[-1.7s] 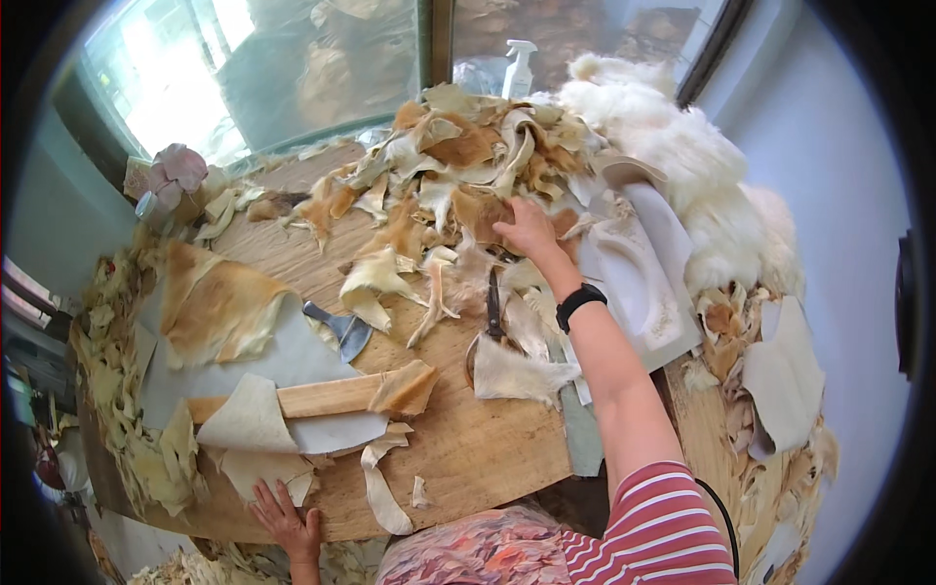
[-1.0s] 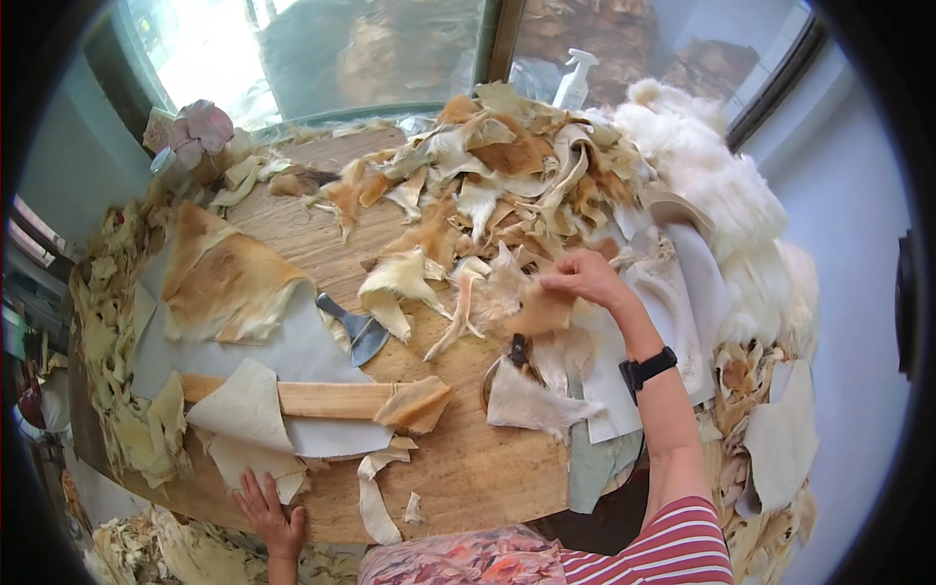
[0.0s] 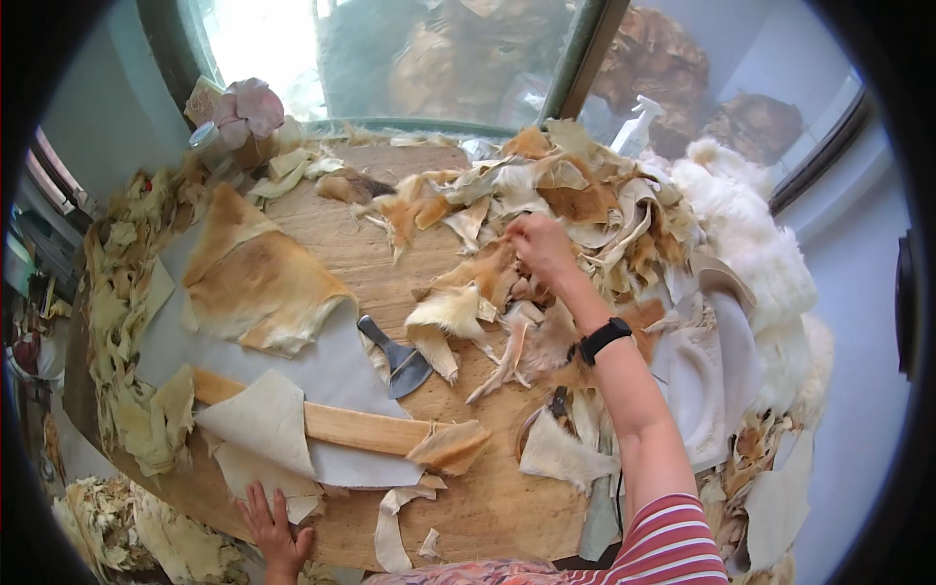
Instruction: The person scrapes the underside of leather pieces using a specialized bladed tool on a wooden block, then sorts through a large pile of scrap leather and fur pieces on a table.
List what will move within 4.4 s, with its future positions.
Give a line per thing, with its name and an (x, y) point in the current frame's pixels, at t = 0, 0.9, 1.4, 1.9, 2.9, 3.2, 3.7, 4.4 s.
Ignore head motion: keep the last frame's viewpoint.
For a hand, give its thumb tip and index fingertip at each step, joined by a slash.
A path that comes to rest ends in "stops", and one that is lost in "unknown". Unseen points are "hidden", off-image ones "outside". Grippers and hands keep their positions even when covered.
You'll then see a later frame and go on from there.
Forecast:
pointed cream hide strip: (500, 186) (423, 233) (423, 236) hidden hidden hidden hidden hidden
orange fur piece with cream underside: (576, 192) (536, 155) (543, 161) (432, 230) stops
reddish-brown hide piece: hidden hidden hidden (602, 200) (518, 261) (479, 148) (446, 138) (446, 138)
fluffy golden fur piece: hidden hidden hidden hidden hidden hidden (568, 216) (507, 339)
right hand: (520, 235)/(513, 224) (536, 182)/(553, 163) (547, 153)/(548, 138) (521, 203)/(525, 184) (530, 242)/(518, 229) (574, 186)/(601, 161) (591, 275)/(582, 251) (575, 324)/(572, 310)

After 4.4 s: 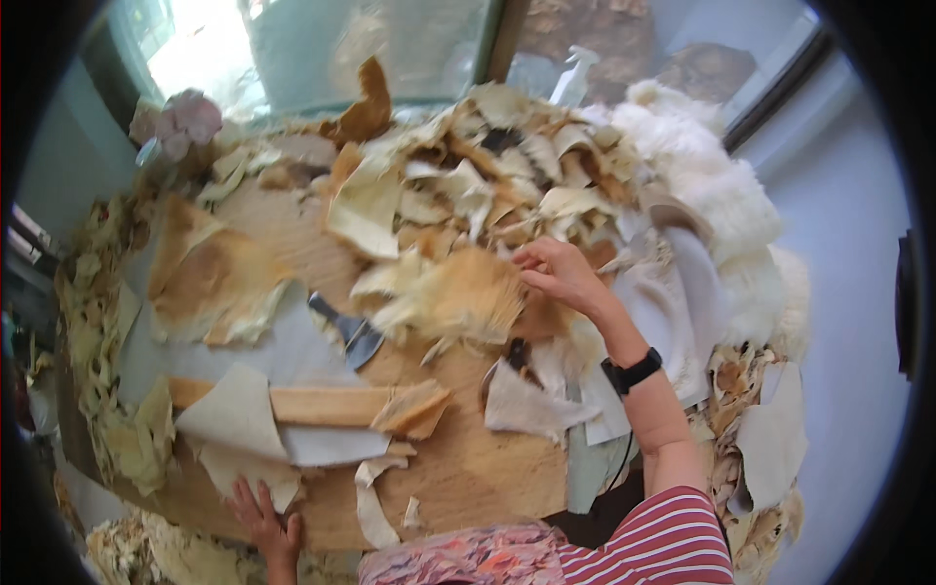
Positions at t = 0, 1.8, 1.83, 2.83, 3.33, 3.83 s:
bunch of tan hide scraps: (592, 164) (637, 134) (640, 137) (639, 170) stops
tan and cream hide scrap: hidden hidden hidden (515, 123) (510, 145) (506, 179)
right hand: (525, 274)/(521, 261) (676, 132)/(695, 128) (676, 135)/(696, 131) (507, 134)/(519, 131) (523, 160)/(519, 159) (517, 193)/(521, 179)

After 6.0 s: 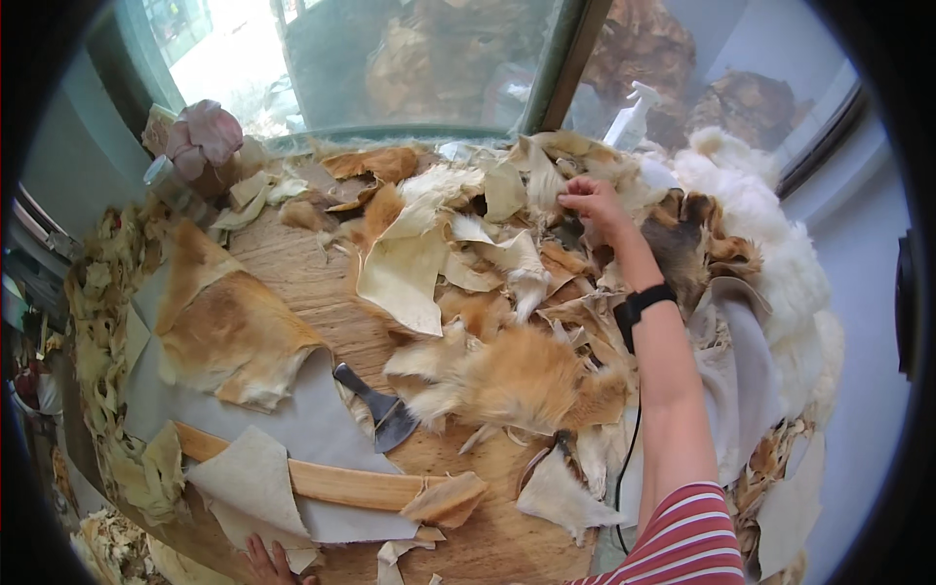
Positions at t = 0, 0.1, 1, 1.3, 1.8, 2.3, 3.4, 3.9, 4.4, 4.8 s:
small white fur scrap: (544, 184) (580, 172) (570, 293) (571, 269) (571, 269) hidden hidden hidden hidden hidden
cream and tan fur piece: (570, 149) (570, 149) (570, 149) (570, 149) (567, 149) (583, 271) outside (441, 485) outside outside
left hand: (315, 576)/(275, 540) (316, 573)/(276, 537) (314, 566)/(275, 532) (314, 569)/(276, 534) (314, 581)/(272, 544) (314, 570)/(274, 536) (349, 581)/(339, 558) outside (278, 570)/(282, 547) (248, 570)/(247, 547)
right hand: (561, 198)/(561, 194) (597, 180)/(590, 173) (592, 259)/(589, 250) (586, 192)/(586, 180) (554, 165)/(555, 163) (598, 312)/(592, 282) (436, 535)/(417, 511) (475, 418)/(492, 400) (329, 569)/(325, 563) (323, 564)/(323, 561)

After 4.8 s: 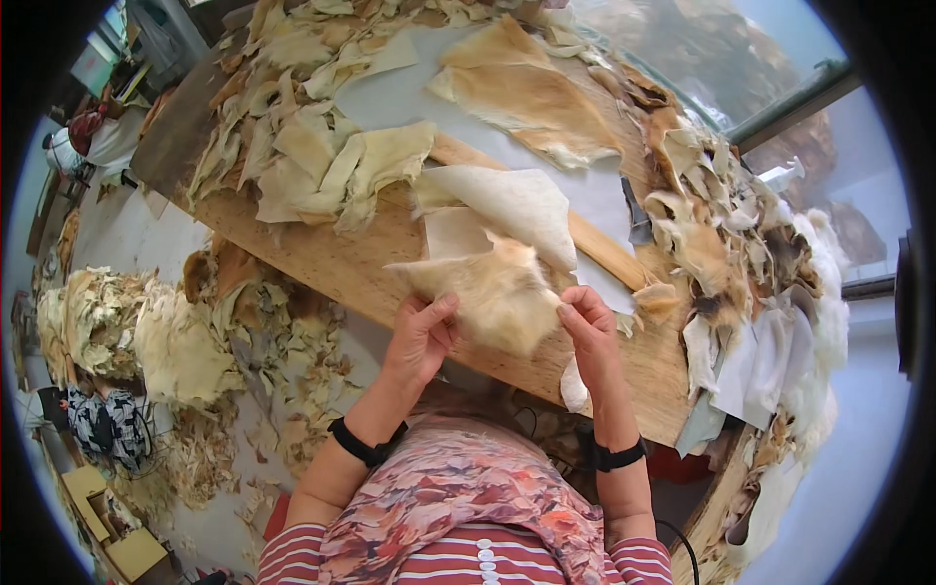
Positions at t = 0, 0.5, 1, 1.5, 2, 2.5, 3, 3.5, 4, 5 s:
cream and tan fur piece: (491, 295) (473, 301) (460, 304) (465, 303) (454, 299) (456, 300) (503, 280) (535, 296) (529, 284) (507, 267)
left hand: (454, 293)/(452, 274) (421, 290)/(419, 278) (423, 269)/(441, 248) (436, 283)/(427, 250) (420, 274)/(410, 236) (419, 270)/(406, 224) (467, 312)/(452, 261) (490, 328)/(463, 282) (461, 312)/(454, 281) (467, 277)/(466, 246)
right hand: (561, 306)/(562, 303) (558, 330)/(558, 316) (481, 298)/(473, 240) (502, 322)/(496, 265) (503, 337)/(501, 311) (534, 318)/(523, 304) (544, 305)/(530, 283) (559, 301)/(550, 275) (554, 295)/(556, 282) (531, 273)/(533, 261)

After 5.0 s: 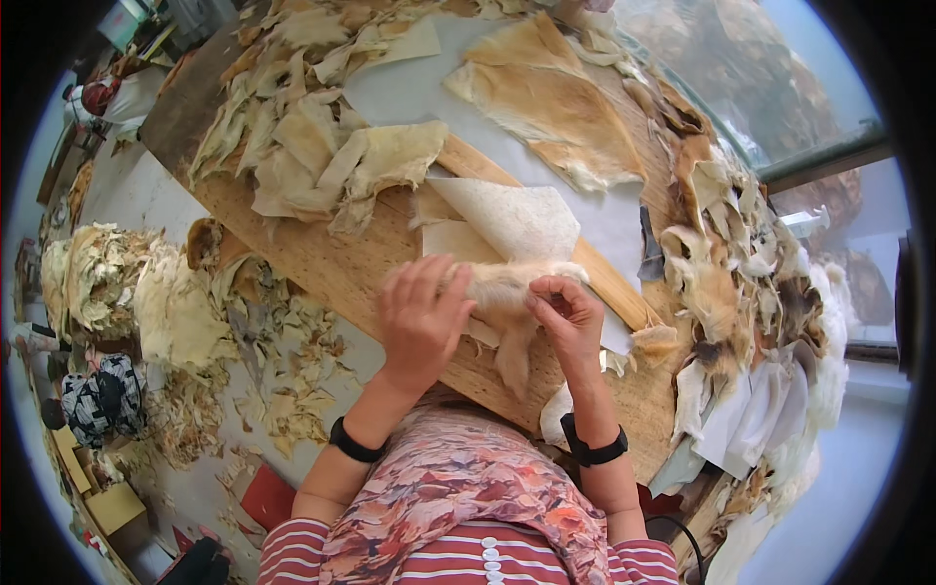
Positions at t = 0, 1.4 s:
left hand: (460, 299)/(463, 268) (464, 318)/(472, 300)
right hand: (530, 300)/(534, 288) (510, 233)/(506, 220)

